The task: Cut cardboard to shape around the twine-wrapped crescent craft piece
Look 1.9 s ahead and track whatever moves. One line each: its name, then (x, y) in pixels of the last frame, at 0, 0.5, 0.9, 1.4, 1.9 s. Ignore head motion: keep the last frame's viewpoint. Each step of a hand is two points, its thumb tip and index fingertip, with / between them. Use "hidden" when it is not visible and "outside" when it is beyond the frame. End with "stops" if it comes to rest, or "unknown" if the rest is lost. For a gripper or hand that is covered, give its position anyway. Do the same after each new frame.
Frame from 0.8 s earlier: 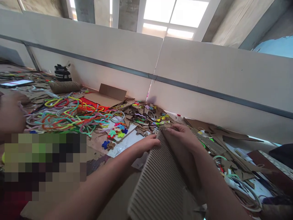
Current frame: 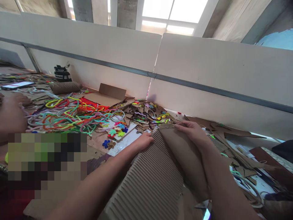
corrugated cardboard sheet: (149, 180) (145, 171) (139, 159) (141, 148) (152, 136)
curled brown paper liner: (185, 156) (208, 133) (216, 119) (194, 129) (188, 122)
left hand: (153, 143)/(154, 143) (148, 134)/(149, 133) (138, 123)/(140, 123) (132, 118)/(136, 118) (133, 115)/(136, 112)
right hand: (175, 125)/(176, 129) (235, 111)/(234, 116) (253, 115)/(252, 112) (172, 133)/(174, 133) (176, 122)/(169, 125)

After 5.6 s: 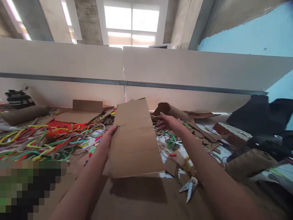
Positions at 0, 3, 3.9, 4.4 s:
corrugated cardboard sheet: (135, 137) (125, 176) (143, 205) (144, 199)
left hand: (120, 128)/(121, 124) (94, 148)/(101, 144) (126, 175)/(122, 158) (144, 180)/(145, 161)

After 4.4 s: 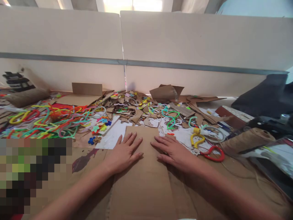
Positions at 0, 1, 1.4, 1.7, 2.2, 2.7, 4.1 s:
corrugated cardboard sheet: (141, 168) (151, 158) stops
red pencil: hidden hidden hidden hidden (162, 108) (164, 121) (157, 124)
left hand: (141, 154)/(143, 139) (142, 139)/(144, 133) (137, 140)/(139, 131) (140, 132)/(142, 124) (138, 121)/(139, 117) (135, 139)/(136, 127) (134, 142)/(133, 126)
right hand: (158, 155)/(151, 143) (146, 119)/(147, 116) (148, 118)/(149, 115) (151, 118)/(153, 117) (152, 112)/(155, 114) (156, 119)/(156, 121) (149, 122)/(151, 124)

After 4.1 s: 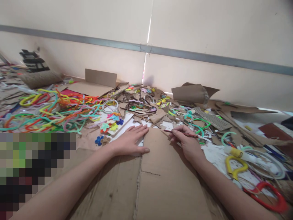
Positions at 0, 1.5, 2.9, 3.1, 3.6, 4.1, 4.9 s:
left hand: (149, 150)/(149, 129) (147, 142)/(148, 128) (147, 143)/(149, 129) (147, 143)/(149, 129) (147, 143)/(148, 129) stops

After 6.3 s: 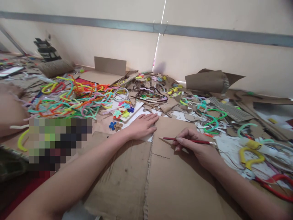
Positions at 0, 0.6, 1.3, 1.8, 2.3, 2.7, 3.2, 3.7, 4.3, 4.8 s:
corrugated cardboard sheet: (179, 162) (179, 162) (179, 162) (179, 162) (204, 175) (182, 162) (182, 162) (180, 168) (213, 155) (149, 138)
red pencil: (188, 141) (190, 154) (192, 158) (193, 153) (226, 129) (212, 142) (224, 133) (232, 132) (285, 128) (238, 133)
right hand: (175, 137)/(178, 142) (179, 152)/(181, 156) (181, 155)/(183, 160) (185, 149)/(182, 150) (236, 129)/(219, 127) (203, 136)/(194, 135) (214, 125)/(207, 124) (222, 123)/(214, 124) (287, 115)/(264, 115) (228, 125)/(218, 121)

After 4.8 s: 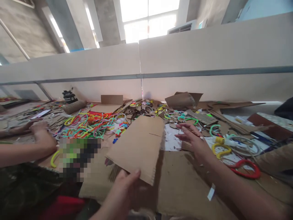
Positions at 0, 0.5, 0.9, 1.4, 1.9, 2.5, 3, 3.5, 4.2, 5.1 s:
corrugated cardboard sheet: (140, 144) (172, 162) (174, 168) (178, 166) stops
red pencil: (190, 131) (186, 138) (197, 139) (174, 128) (170, 133) (168, 134) (175, 129) (164, 134) (165, 134) (179, 131)
left hand: (141, 168)/(138, 163) outside (146, 138)/(148, 132) (152, 138)/(154, 131) (147, 134)/(151, 128) stops
right hand: (182, 127)/(180, 126) (180, 147)/(176, 136) (187, 135)/(182, 136) (167, 128)/(166, 127) (162, 131)/(165, 133) (161, 132)/(163, 134) (168, 127)/(169, 126) (157, 134)/(158, 135) (157, 133)/(160, 134) (171, 129)/(173, 130)

